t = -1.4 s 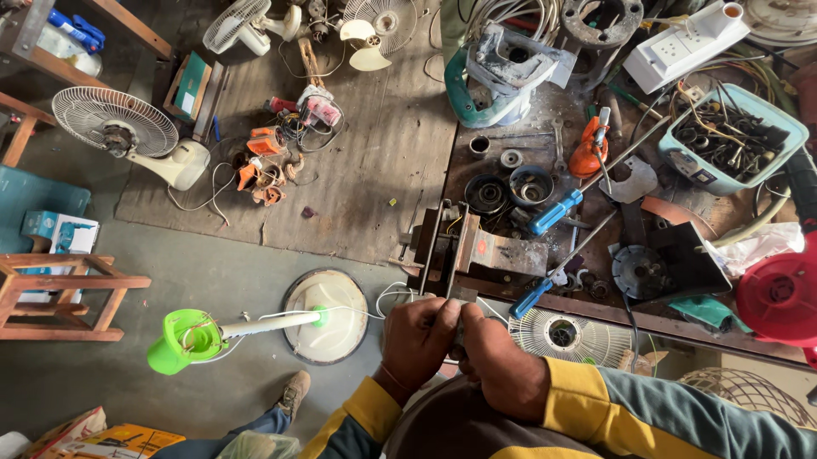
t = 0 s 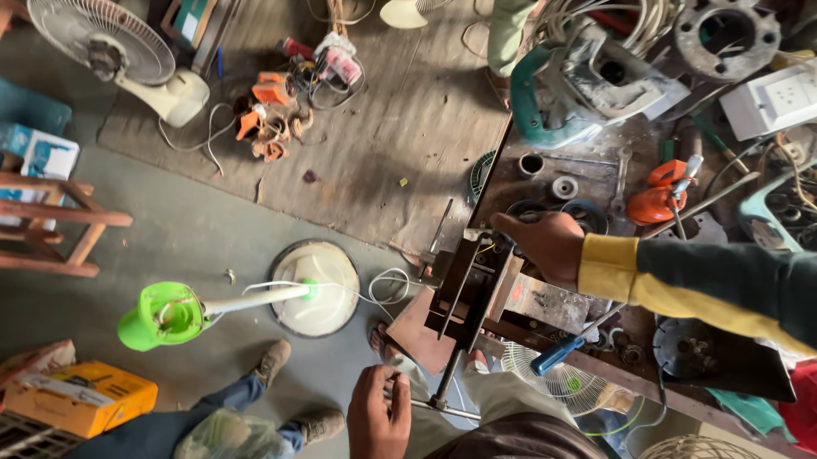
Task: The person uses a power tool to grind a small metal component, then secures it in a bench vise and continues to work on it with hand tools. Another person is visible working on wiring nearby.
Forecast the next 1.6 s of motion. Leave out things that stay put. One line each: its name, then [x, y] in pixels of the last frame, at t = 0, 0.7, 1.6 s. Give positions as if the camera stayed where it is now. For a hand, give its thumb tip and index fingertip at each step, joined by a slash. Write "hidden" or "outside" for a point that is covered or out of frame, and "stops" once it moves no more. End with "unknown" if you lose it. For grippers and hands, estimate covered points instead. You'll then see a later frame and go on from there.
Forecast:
steel vise screw handle: [438, 405] [414, 390] [415, 414]
small metal component: [488, 235] [476, 232] [480, 253]
left hand: [404, 377]/[396, 370] [405, 385]/[417, 387] [399, 332]/[379, 306]
right hand: [494, 221]/[529, 255] [476, 213]/[515, 234] [484, 233]/[510, 266]

